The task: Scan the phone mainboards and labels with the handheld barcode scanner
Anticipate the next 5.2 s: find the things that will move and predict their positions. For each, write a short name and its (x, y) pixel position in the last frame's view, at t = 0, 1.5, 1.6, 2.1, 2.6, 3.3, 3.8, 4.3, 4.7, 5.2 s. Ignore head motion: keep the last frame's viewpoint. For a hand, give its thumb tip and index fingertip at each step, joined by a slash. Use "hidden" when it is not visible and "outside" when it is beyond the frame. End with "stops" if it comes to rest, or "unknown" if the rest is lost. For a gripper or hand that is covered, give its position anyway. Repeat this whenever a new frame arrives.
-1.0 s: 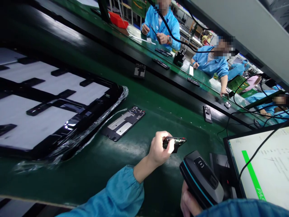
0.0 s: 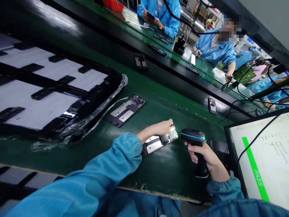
left hand: (174, 128)/(172, 129) (174, 126)/(172, 129) (174, 126)/(171, 130) (174, 126)/(171, 130) (174, 126)/(171, 130) (174, 127)/(172, 130) (174, 127)/(172, 130) (174, 127)/(171, 130) (175, 129)/(174, 127) (174, 143)/(176, 131)
right hand: (188, 148)/(186, 145) (186, 147)/(184, 144) (186, 148)/(185, 145) (186, 148)/(185, 145) (187, 149)/(185, 145) (185, 146)/(183, 143) (184, 143)/(182, 141) (187, 144)/(185, 142) (187, 144)/(184, 142) (184, 144)/(182, 144)

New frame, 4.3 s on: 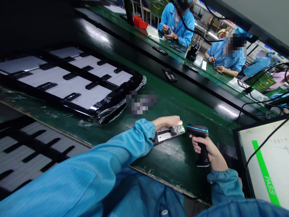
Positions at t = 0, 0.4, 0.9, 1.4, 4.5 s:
black handheld barcode scanner: (200, 140) (199, 140) (198, 141) (197, 140) (185, 140)
black phone with exposed mainboard: (169, 133) (168, 137) (165, 132) (166, 131) (216, 108)
flat silver phone battery: (65, 52) (65, 52) (65, 52) (65, 52) (171, 112)
left hand: (181, 124)/(178, 126) (182, 126)/(181, 124) (180, 139)/(183, 128) (180, 139)/(183, 127) (172, 109)/(175, 104)
right hand: (193, 138)/(191, 137) (192, 138)/(190, 137) (190, 138)/(188, 139) (190, 137)/(190, 139) (180, 140)/(179, 135)

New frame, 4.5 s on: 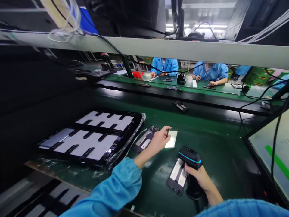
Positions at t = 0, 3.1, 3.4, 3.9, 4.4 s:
black handheld barcode scanner: (191, 166) (196, 181) (197, 180) (196, 181) (195, 182)
black phone with exposed mainboard: (181, 106) (179, 145) (180, 147) (184, 151) (188, 155)
left hand: (172, 135)/(173, 129) (177, 133)/(188, 137) (180, 135)/(187, 135) unknown
right hand: (186, 167)/(185, 161) (185, 200)/(185, 192) (190, 199)/(189, 190) unknown

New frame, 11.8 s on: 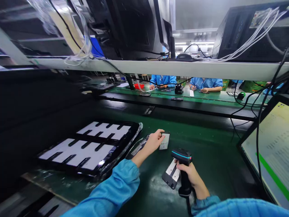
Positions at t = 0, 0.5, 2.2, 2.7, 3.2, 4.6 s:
black handheld barcode scanner: (183, 166) (191, 157) hidden hidden (203, 155) hidden
black phone with exposed mainboard: (173, 172) (177, 173) (199, 125) stops
black phone with exposed mainboard: (141, 145) (141, 145) (141, 145) (141, 145) (141, 145) (162, 147)
flat silver phone battery: (164, 141) (177, 170) hidden hidden hidden hidden
black plastic battery tray: (90, 145) (90, 145) (93, 141) outside hidden (58, 193)
left hand: (164, 135)/(164, 132) (176, 165)/(179, 160) (116, 150)/(114, 149) unknown
right hand: (177, 166)/(176, 163) (187, 152)/(184, 148) unknown

